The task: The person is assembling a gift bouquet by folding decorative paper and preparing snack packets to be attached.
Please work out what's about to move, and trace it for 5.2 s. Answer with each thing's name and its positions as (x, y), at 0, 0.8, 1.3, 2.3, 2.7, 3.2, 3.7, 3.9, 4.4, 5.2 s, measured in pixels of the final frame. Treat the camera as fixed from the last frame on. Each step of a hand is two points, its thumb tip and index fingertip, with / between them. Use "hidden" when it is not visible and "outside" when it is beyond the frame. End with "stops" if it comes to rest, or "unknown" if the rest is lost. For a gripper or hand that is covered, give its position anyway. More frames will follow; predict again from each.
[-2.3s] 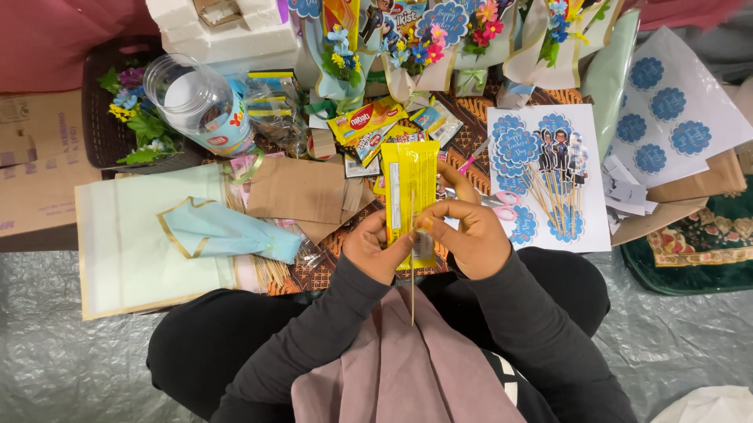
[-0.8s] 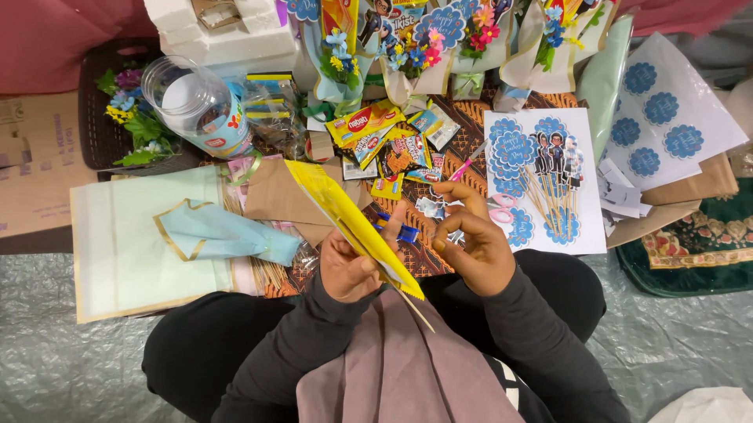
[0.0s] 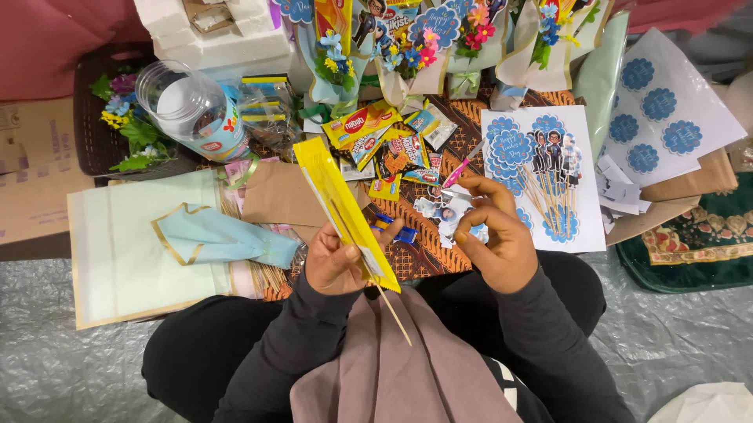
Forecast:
yellow snack packet on a wooden skewer: (345, 215) (366, 222) (355, 227) (417, 217) (418, 217) (411, 227) (412, 234) (409, 229) (415, 221) (408, 215)
left hand: (357, 252)/(355, 225) (372, 260)/(372, 234) (372, 260)/(366, 234) (410, 251)/(384, 233) (410, 253)/(381, 227) (422, 191)/(424, 175) (208, 139)/(203, 160) (306, 214)/(294, 193) (416, 257)/(397, 210) (410, 245)/(400, 216)
right hand: (453, 235)/(458, 239) (431, 257)/(436, 257) (452, 248)/(454, 250) (409, 237)/(442, 209) (409, 237)/(445, 203) (405, 243)/(431, 205) (412, 251)/(439, 211) (406, 248)/(435, 205) (410, 230)/(454, 174) (444, 208)/(453, 185)

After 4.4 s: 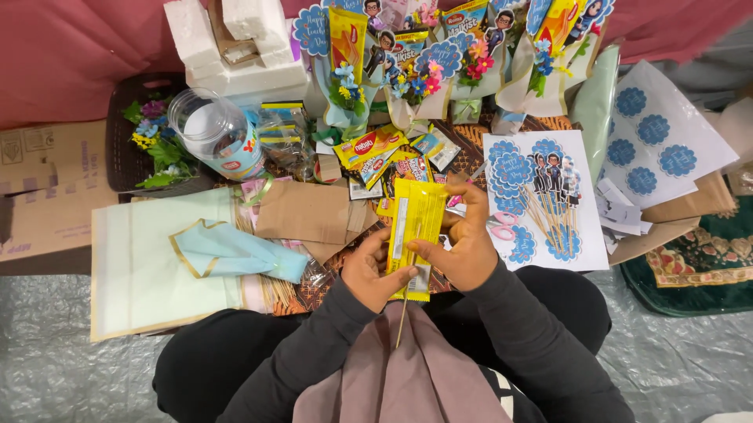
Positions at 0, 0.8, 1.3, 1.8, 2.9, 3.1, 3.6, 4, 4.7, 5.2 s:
yellow snack packet on a wooden skewer: (415, 237) (409, 233) (406, 227) (406, 229) (398, 228) (394, 229) (390, 227) (388, 229) (403, 232) (402, 235)
left hand: (416, 273)/(398, 228) (410, 260)/(401, 233) (410, 254)/(394, 219) (408, 254)/(381, 211) (394, 258)/(403, 256) (391, 261)/(410, 252) (390, 255)/(411, 246) (387, 252)/(410, 244) (397, 259)/(374, 219) (400, 263)/(376, 223)
right hand: (410, 245)/(450, 193) (441, 222)/(449, 202) (431, 252)/(431, 242) (423, 250)/(431, 237) (419, 253)/(430, 211) (418, 254)/(427, 213) (412, 256)/(414, 229) (410, 252)/(413, 235) (417, 258)/(419, 238) (402, 250)/(408, 230)

